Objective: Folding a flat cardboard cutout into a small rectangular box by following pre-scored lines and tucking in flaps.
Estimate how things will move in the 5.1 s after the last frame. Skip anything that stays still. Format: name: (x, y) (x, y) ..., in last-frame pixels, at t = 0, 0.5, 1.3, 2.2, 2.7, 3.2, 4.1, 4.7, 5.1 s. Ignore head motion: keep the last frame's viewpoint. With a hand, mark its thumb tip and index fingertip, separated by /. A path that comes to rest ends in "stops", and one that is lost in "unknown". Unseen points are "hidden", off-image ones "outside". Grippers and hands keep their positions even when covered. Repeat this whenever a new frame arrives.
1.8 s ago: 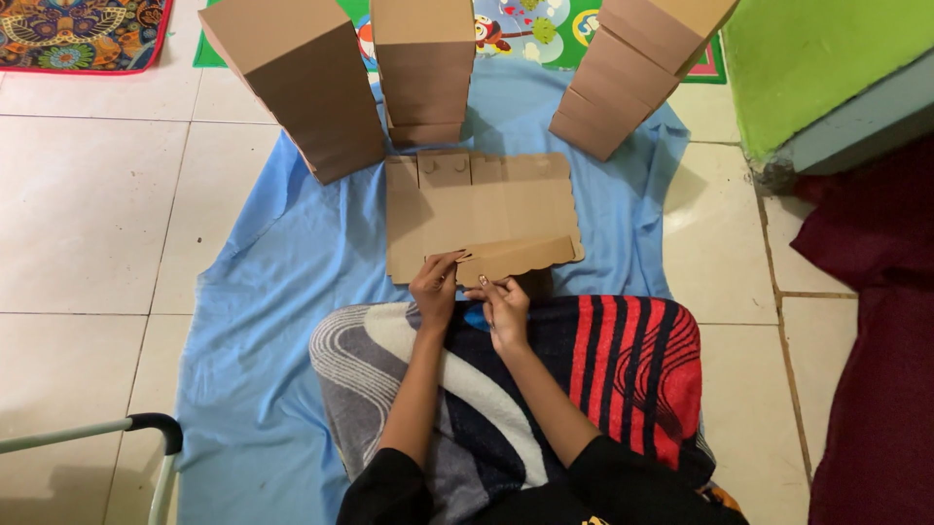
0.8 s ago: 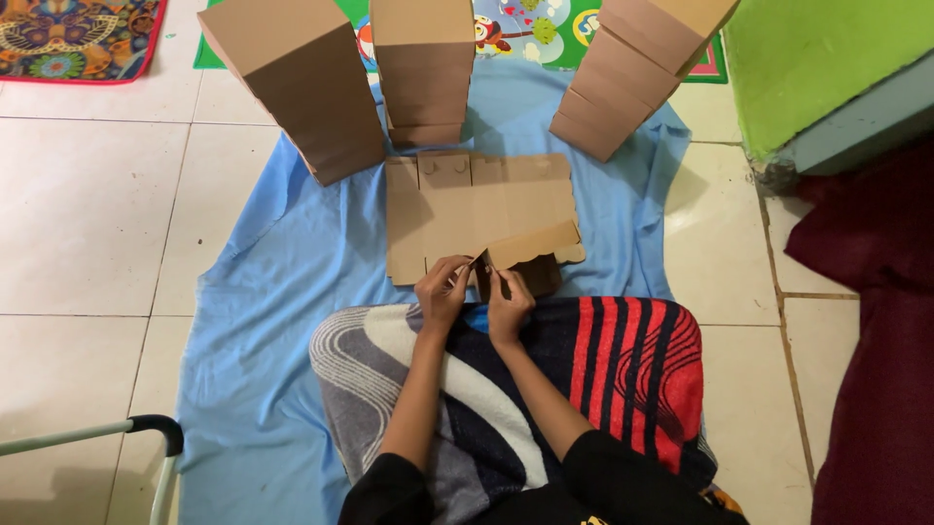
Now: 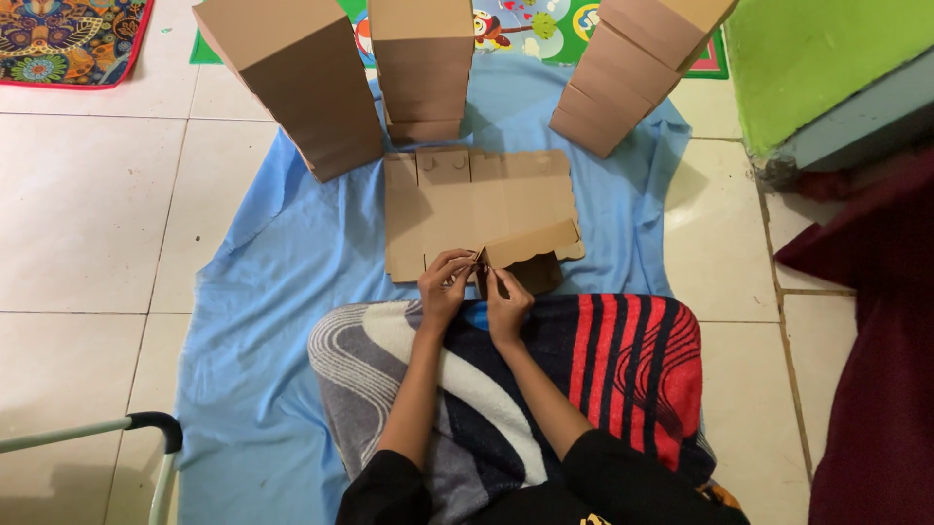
maroon curtain: (886, 335) (886, 335) (886, 335) (886, 335) (886, 335) (886, 335) (886, 335) (833, 349) (850, 369)
left hand: (474, 264)/(476, 265) (469, 262)/(474, 264) (468, 262)/(471, 263) (474, 270)/(475, 264) (471, 270)/(464, 248) (477, 274)/(467, 244) (458, 275)/(460, 245) (449, 277)/(452, 245) (448, 277)/(452, 245)
right hand: (486, 268)/(489, 268) (487, 272)/(487, 270) (484, 274)/(483, 270) (486, 272)/(487, 270) (488, 273)/(488, 271) (483, 285)/(496, 260) (539, 275)/(522, 266) (829, 268)/(842, 246) (872, 272)/(891, 257)

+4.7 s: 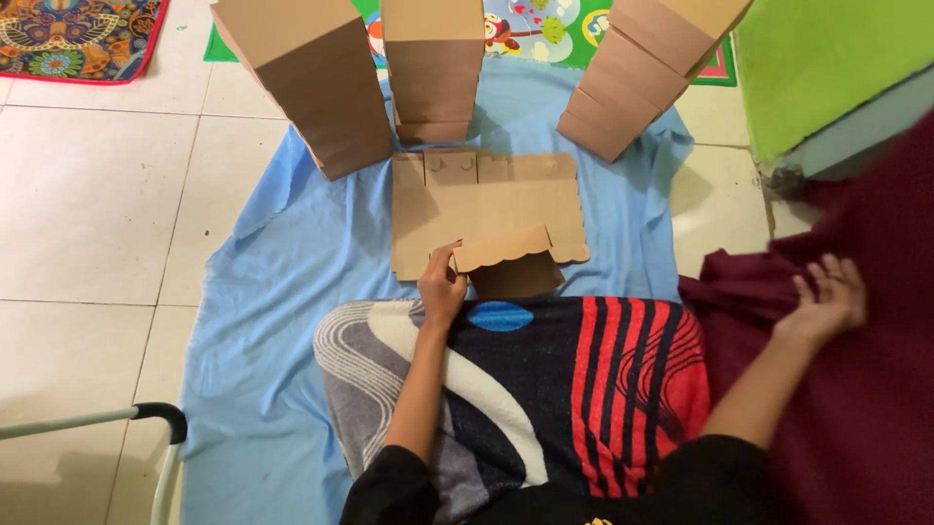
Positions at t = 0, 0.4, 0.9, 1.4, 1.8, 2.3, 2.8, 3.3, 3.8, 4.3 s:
maroon curtain: (839, 357) (855, 378) stops
left hand: (454, 277)/(458, 245) (453, 277)/(458, 245) (456, 276)/(461, 240) (458, 271)/(462, 235) (472, 278)/(477, 243) (473, 304)/(477, 247) (484, 291)/(481, 250) (474, 293)/(479, 246) (482, 284)/(464, 237) (483, 258)/(468, 229)
right hand: (835, 278)/(848, 256) (877, 283)/(897, 268) (776, 236)/(765, 232) (561, 239)/(552, 203) (565, 266)/(557, 240) (558, 298)/(548, 246) (537, 281)/(545, 244) (530, 273)/(541, 241) (524, 272)/(542, 241) (540, 266)/(550, 242)

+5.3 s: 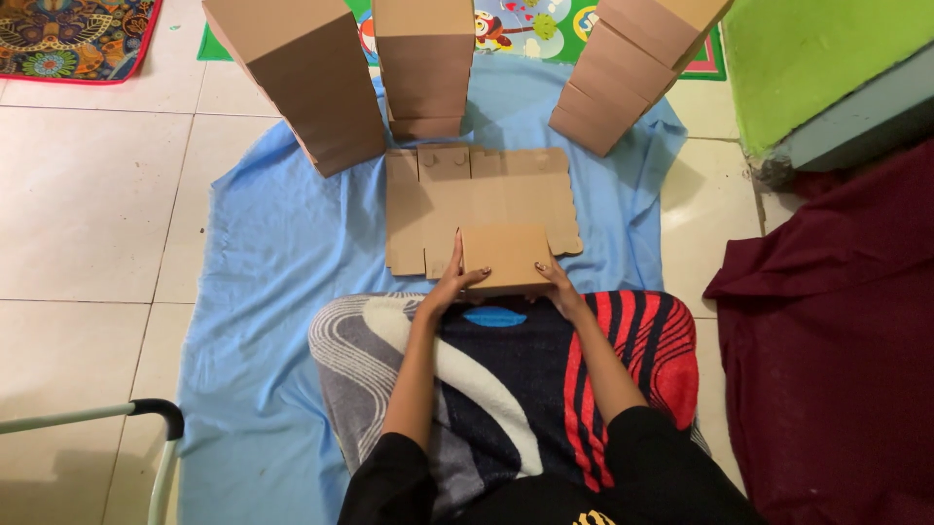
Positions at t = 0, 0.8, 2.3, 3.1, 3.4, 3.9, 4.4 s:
left hand: (488, 268)/(460, 230) (488, 270)/(468, 236) (466, 249)/(455, 234) (477, 268)/(467, 242) stops
right hand: (537, 265)/(538, 242) (540, 254)/(546, 235) (528, 266)/(523, 250) (552, 254)/(536, 248) stops

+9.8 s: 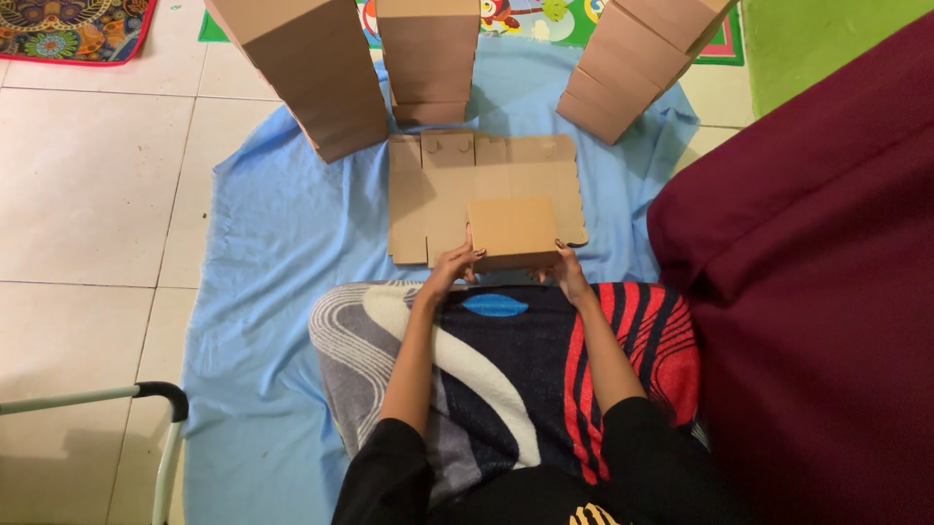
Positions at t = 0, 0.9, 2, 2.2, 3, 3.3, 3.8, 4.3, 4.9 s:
small brown cardboard box: (514, 233) (512, 230) (514, 229) (516, 229) (513, 232) (508, 232) (514, 233) (510, 233) (537, 176)
left hand: (479, 253)/(481, 238) (478, 253)/(480, 252) (478, 256)/(476, 232) (478, 260)/(477, 237) (482, 252)/(477, 226) (480, 249)/(464, 205) (482, 257)/(467, 213) (481, 258)/(465, 215) (449, 254)/(410, 239)
right hand: (559, 242)/(536, 241) (558, 241)/(537, 244) (560, 242)/(542, 229) (565, 240)/(547, 227) (560, 243)/(540, 233) (555, 244)/(529, 244) (557, 246)/(539, 234) (556, 246)/(541, 237) (594, 203)/(589, 198)

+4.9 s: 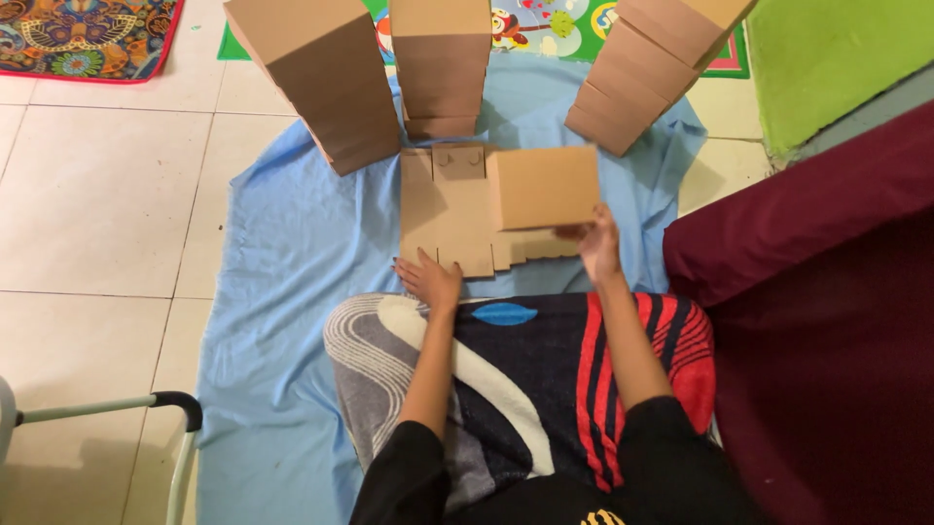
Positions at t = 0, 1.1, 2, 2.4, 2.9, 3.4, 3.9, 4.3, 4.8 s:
small brown cardboard box: (544, 188) (473, 9) (447, 19) stops
left hand: (456, 264)/(418, 249) (458, 272)/(425, 255) (458, 272)/(427, 255) (453, 274)/(424, 256) (452, 272)/(423, 254) (452, 273)/(424, 255) (444, 267)/(421, 247) (434, 261)/(425, 248) (433, 257)/(433, 254)
right hand: (601, 214)/(596, 209) outside/(524, 6) (544, 175)/(547, 169) (582, 273)/(593, 257) (556, 273)/(577, 252) (553, 269)/(576, 248) (538, 283)/(554, 251) stops

